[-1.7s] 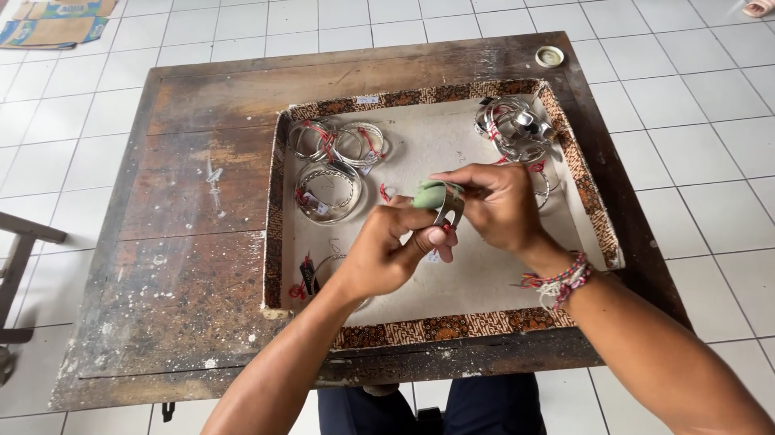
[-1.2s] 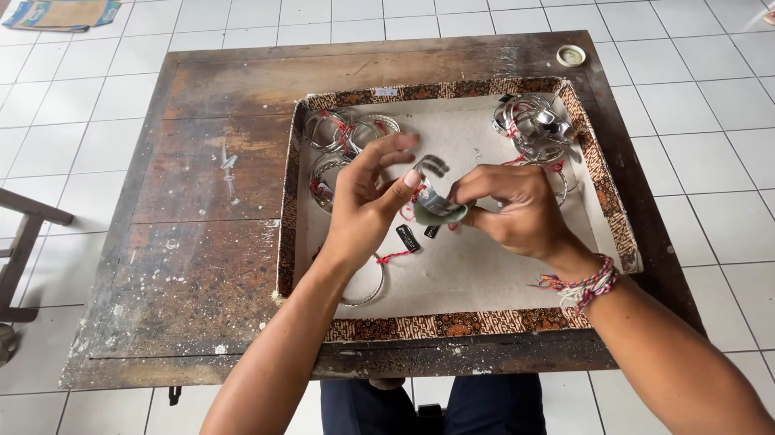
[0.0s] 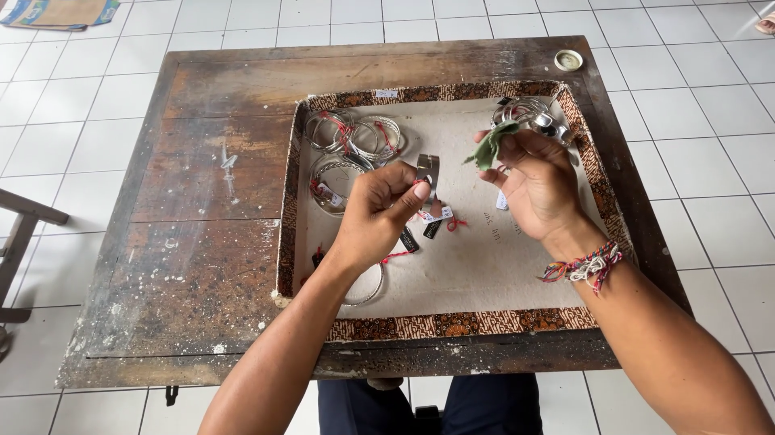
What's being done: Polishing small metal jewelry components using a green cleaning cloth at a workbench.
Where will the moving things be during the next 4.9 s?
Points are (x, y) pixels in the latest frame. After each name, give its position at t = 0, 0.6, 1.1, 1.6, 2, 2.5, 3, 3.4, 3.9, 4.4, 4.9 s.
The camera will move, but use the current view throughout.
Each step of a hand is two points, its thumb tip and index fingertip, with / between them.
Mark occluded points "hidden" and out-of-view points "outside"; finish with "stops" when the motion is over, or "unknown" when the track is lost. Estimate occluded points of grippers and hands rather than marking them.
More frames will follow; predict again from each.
green polishing cloth: (489, 145) (456, 183) (431, 179) (455, 186) (486, 156) (456, 164) (453, 168) (433, 180) (436, 178) (450, 172) (457, 172)
slotted silver cuff bracelet with tags: (426, 176) (436, 198) (448, 214) (481, 203) (450, 182) (444, 185) (435, 188) (447, 212) (452, 218) (466, 205) (475, 199)
left hand: (433, 186)/(430, 202) (438, 191)/(439, 207) (450, 200)/(445, 230) (475, 226)/(473, 242) (445, 195)/(448, 219) (439, 188)/(441, 213) (436, 182)/(442, 207) (450, 197)/(451, 225) (454, 199)/(455, 232) (460, 213)/(461, 241) (464, 215)/(469, 237)
right hand: (501, 136)/(497, 133) (470, 176)/(452, 172) (463, 195)/(444, 195) (463, 183)/(451, 178) (484, 161)/(470, 136) (471, 203)/(455, 151) (516, 176)/(443, 150) (459, 191)/(448, 191) (469, 195)/(455, 192) (477, 171)/(469, 169) (466, 167)/(470, 161)

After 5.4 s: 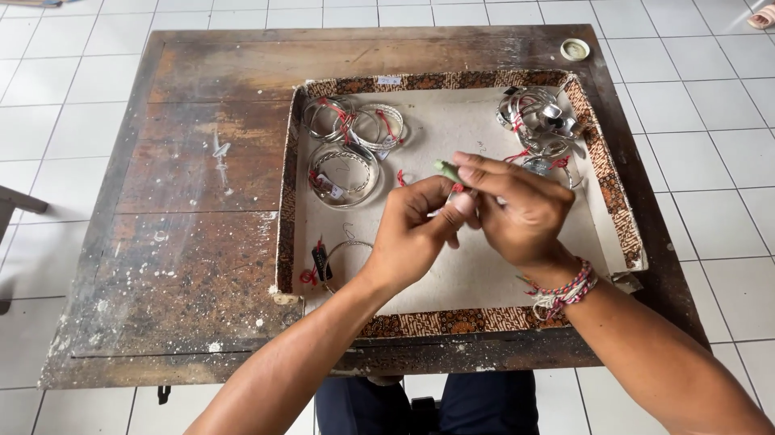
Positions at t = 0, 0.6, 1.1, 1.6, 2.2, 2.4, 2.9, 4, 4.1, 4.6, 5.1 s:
green polishing cloth: (447, 170) (452, 162) (447, 164) (444, 170) (441, 172) (447, 166) (451, 161) (462, 211) (463, 216) (458, 202) (464, 163)
slotted silver cuff bracelet with tags: (464, 199) (471, 192) (463, 198) (461, 207) (454, 205) (456, 200) (469, 179) (434, 165) (440, 164) (434, 163) (453, 168)
left hand: (474, 195)/(472, 213) (472, 210)/(471, 221) (465, 198)/(465, 214) (465, 200)/(462, 216) (454, 190)/(456, 208) (453, 187)/(456, 210) (460, 192)/(465, 196) (431, 166)/(435, 176) (440, 171)/(442, 180) (430, 169)/(434, 178) (449, 182)/(454, 189)
right hand: (457, 176)/(455, 172) (471, 163)/(464, 162) (468, 168)/(459, 168) (466, 174)/(455, 175) (463, 173)/(452, 175) (469, 170)/(458, 170) (463, 163)/(466, 152) (441, 193)/(452, 184) (441, 196)/(455, 187) (443, 191)/(454, 183) (457, 193)/(459, 174)

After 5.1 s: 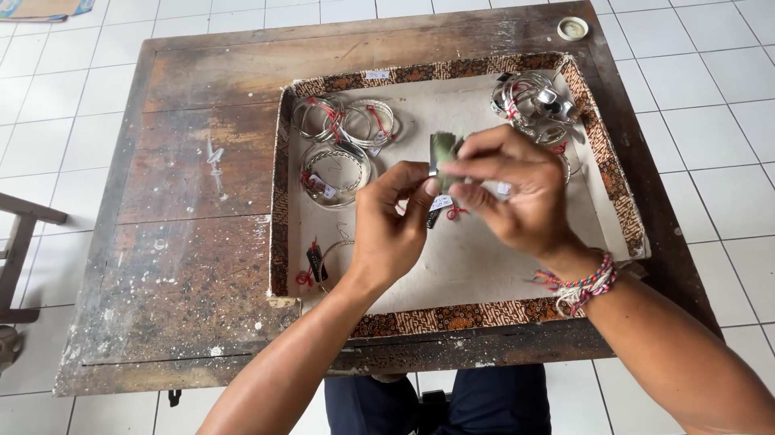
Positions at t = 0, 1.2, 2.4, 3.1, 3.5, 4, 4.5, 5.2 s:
green polishing cloth: (449, 157) (433, 161) (446, 167) (461, 168) (465, 163) (458, 162) (467, 150) (449, 160)
slotted silver cuff bracelet with tags: (440, 163) (447, 166) (456, 166) (474, 179) (472, 180) (461, 180) (458, 179) (441, 183)
left hand: (436, 177)/(441, 185) (456, 192)/(455, 197) (455, 198)/(452, 208) (460, 202)/(467, 214) (440, 200)/(453, 211) (448, 193)/(451, 205) (451, 198)/(454, 204) (440, 187)/(442, 193)
right hand: (443, 188)/(445, 169) (456, 151)/(467, 170) (452, 163)/(477, 181) (476, 142)/(485, 167) (475, 139)/(483, 168) (463, 151)/(475, 174) (460, 146)/(471, 172) (458, 155)/(464, 171)

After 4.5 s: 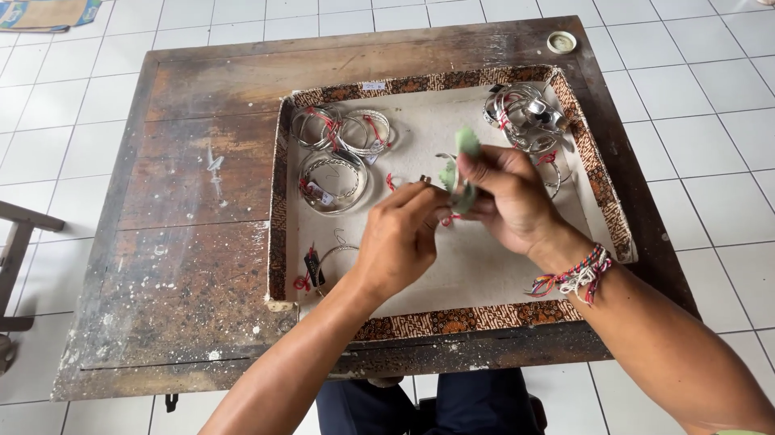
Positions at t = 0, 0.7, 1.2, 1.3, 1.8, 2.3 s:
green polishing cloth: (461, 160) (445, 169) (442, 175) (448, 171) (473, 178) (453, 185)
slotted silver cuff bracelet with tags: (453, 187) (436, 191) (424, 201) (425, 182) (438, 197) (443, 204)
left hand: (446, 206)/(449, 212) (436, 194)/(437, 201) (431, 192)/(434, 201) (432, 196)/(436, 206) (449, 211)/(455, 223) (448, 220)/(449, 240)
right hand: (455, 156)/(466, 180) (453, 164)/(459, 179) (430, 183)/(449, 193) (438, 177)/(456, 189) (464, 172)/(478, 190) (470, 188)/(477, 195)

